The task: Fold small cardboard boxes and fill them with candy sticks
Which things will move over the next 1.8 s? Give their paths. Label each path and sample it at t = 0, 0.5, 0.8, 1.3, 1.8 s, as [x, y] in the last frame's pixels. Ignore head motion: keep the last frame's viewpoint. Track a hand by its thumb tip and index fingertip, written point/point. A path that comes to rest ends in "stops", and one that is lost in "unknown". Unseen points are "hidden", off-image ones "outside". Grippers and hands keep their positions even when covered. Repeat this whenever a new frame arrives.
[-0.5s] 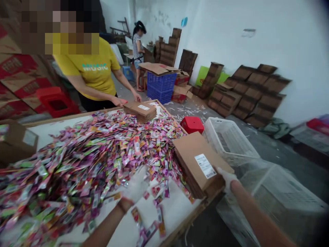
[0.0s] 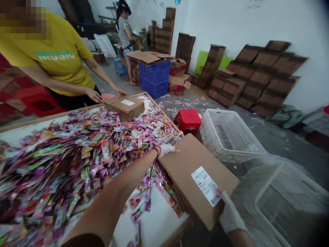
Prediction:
small cardboard box with white label: hidden [151, 233] outside hidden hidden

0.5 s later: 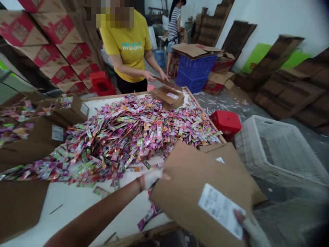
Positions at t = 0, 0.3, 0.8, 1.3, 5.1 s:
small cardboard box with white label: [203, 196] [130, 216] outside outside [25, 216]
left hand: [157, 188]/[161, 184] [102, 220]/[108, 216] [40, 237]/[56, 214] outside/[35, 216] outside
right hand: [232, 213]/[230, 200] [155, 204]/[158, 195] unknown

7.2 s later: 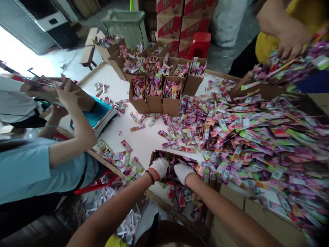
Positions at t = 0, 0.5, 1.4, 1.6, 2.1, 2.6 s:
small cardboard box with white label: [174, 172] [173, 170] [169, 169] [164, 169] [171, 173] [171, 172]
left hand: [166, 167]/[169, 163] [185, 183]/[183, 175] [140, 162]/[139, 158] [138, 174]/[133, 164] [142, 173]/[143, 164] [131, 160]/[133, 152]

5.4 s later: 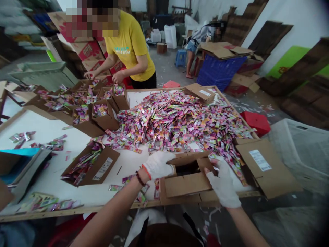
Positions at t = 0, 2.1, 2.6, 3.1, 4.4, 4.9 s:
small cardboard box with white label: [188, 178] [107, 154] [112, 159] [116, 163] [115, 149] [99, 153]
right hand: [207, 168]/[211, 163] [139, 131]/[140, 126] [142, 140]/[142, 136] [124, 145]/[123, 144] [126, 156]/[126, 156] [133, 156]/[132, 158]

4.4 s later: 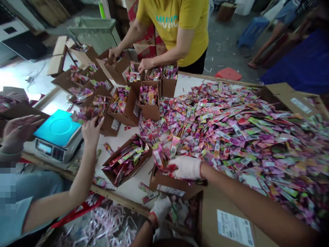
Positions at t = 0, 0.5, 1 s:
small cardboard box with white label: [176, 180] [173, 193] [175, 199]
left hand: [161, 192]/[162, 191] [159, 194]/[163, 184] [165, 201]/[171, 198]
right hand: [173, 173]/[171, 171] [192, 190]/[187, 189] [184, 191]/[177, 192]

